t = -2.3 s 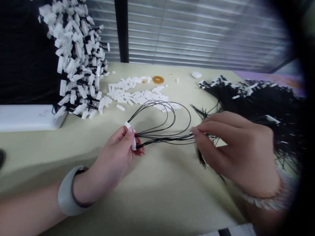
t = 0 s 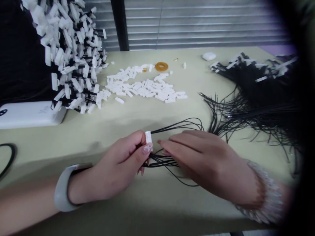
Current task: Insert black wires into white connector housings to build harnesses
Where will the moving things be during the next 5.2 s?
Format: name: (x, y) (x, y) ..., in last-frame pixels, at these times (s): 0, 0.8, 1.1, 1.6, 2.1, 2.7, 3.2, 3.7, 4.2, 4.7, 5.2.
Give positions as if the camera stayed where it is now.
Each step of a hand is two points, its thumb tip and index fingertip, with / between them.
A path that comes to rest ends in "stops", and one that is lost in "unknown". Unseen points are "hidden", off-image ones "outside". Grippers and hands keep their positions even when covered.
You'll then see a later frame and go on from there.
black wire harness with white connectors: (161, 152) (167, 151) (167, 151) (166, 155) (166, 160) (158, 133) (160, 131) (171, 135) (169, 132) (162, 123) (171, 135)
left hand: (151, 147)/(149, 159) (151, 146)/(149, 158) (152, 147)/(149, 159) (152, 150)/(150, 164) (154, 156)/(149, 169) (141, 127)/(143, 137) (143, 129)/(144, 141) (144, 132)/(145, 145) (143, 131)/(144, 144) (132, 126)/(136, 136) (143, 135)/(145, 146)
right hand: (176, 152)/(167, 150) (182, 140)/(178, 140) (179, 142)/(175, 141) (182, 149)/(173, 142) (178, 147)/(172, 148) (172, 149)/(172, 148) (173, 139)/(171, 141) (244, 73)/(245, 67) (239, 78)/(253, 51) unknown

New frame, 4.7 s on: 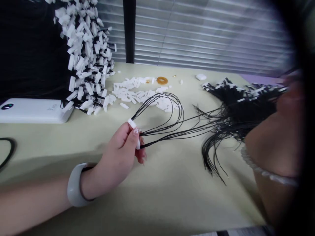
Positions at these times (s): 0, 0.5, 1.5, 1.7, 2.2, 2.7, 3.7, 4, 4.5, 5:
black wire harness with white connectors: (165, 128) (173, 139) (170, 159) (170, 159) (168, 160) (168, 164) (168, 132) (165, 130) stops
left hand: (139, 129)/(142, 138) (148, 137)/(149, 147) (156, 151)/(152, 161) (157, 151)/(153, 162) (157, 152)/(151, 162) (159, 157)/(157, 163) (147, 131)/(146, 143) (145, 134)/(145, 143) (146, 136)/(146, 146) (145, 133)/(144, 144)

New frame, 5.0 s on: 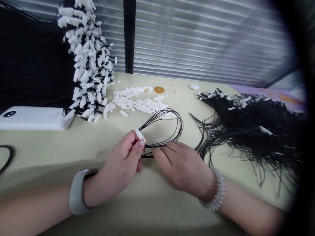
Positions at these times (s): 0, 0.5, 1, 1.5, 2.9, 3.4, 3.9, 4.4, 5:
black wire harness with white connectors: (161, 138) (160, 137) (163, 136) (167, 142) (167, 156) (167, 156) (165, 158) (166, 161) (165, 165)
left hand: (144, 139)/(143, 150) (143, 138)/(143, 149) (140, 136)/(140, 147) (144, 139)/(144, 151) (150, 146)/(150, 157) (151, 146)/(149, 157) (151, 145)/(149, 156) (151, 148)/(149, 160) (152, 149)/(150, 163)
right hand: (159, 157)/(156, 157) (161, 156)/(162, 160) unknown

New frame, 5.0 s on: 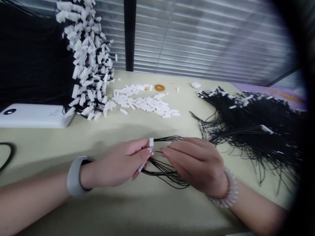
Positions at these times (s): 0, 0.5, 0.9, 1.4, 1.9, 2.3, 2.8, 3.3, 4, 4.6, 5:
black wire harness with white connectors: (165, 163) (164, 162) (165, 165) (170, 146) (160, 134) (160, 137) (164, 142) (166, 143) (163, 149) (162, 153) (162, 154)
left hand: (151, 147)/(149, 160) (152, 148)/(149, 161) (152, 151)/(149, 163) (146, 139)/(147, 149) (142, 135)/(142, 143) (146, 139)/(145, 149) (144, 138)/(145, 148) (146, 140)/(147, 150) (148, 145)/(147, 157) (149, 148)/(147, 159) (151, 150)/(148, 162)
right hand: (170, 153)/(164, 155) (166, 156)/(161, 155) (165, 155)/(161, 157) (187, 127)/(183, 126) (165, 157)/(163, 162) (159, 157)/(157, 160) (216, 114)/(215, 106) unknown

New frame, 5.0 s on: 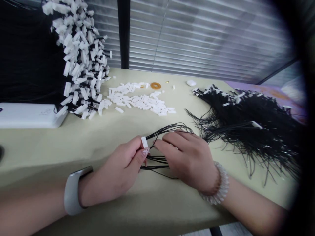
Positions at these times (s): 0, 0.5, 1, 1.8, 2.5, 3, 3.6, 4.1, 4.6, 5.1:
black wire harness with white connectors: (157, 152) (159, 149) (153, 130) (155, 134) (156, 135) (154, 135) (158, 137) (158, 139) (157, 142) (159, 148)
left hand: (146, 148)/(144, 160) (143, 142)/(142, 153) (132, 130)/(135, 136) (139, 136)/(139, 144) (141, 137)/(142, 145) (141, 136)/(142, 145) (136, 133)/(139, 142) (138, 135)/(140, 144) (140, 137)/(142, 146) (144, 143)/(144, 153)
right hand: (163, 147)/(159, 149) (170, 140)/(169, 140) (175, 156)/(183, 164) (152, 156)/(152, 162) (150, 159)/(150, 162) (151, 159)/(148, 161) (193, 120)/(193, 114) unknown

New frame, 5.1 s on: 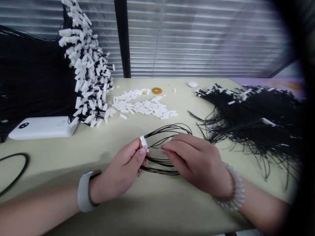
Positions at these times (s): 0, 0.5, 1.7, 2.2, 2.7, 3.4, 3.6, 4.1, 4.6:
black wire harness with white connectors: (160, 151) (160, 153) (161, 153) (153, 140) (154, 141) (153, 138) (154, 138) (157, 142) (160, 145)
left hand: (146, 147)/(147, 156) (147, 148)/(148, 158) (146, 145)/(149, 155) (139, 137)/(142, 144) (140, 139)/(143, 146) (136, 136)/(139, 143) (136, 137)/(139, 143) (140, 140)/(144, 149) (144, 143)/(146, 153)
right hand: (167, 151)/(163, 151) (168, 153)/(164, 154) (170, 145)/(168, 143) (163, 159)/(169, 167) (160, 160)/(158, 163) (190, 128)/(187, 120) (205, 111)/(205, 101) (184, 130)/(179, 120) (171, 143)/(171, 145)

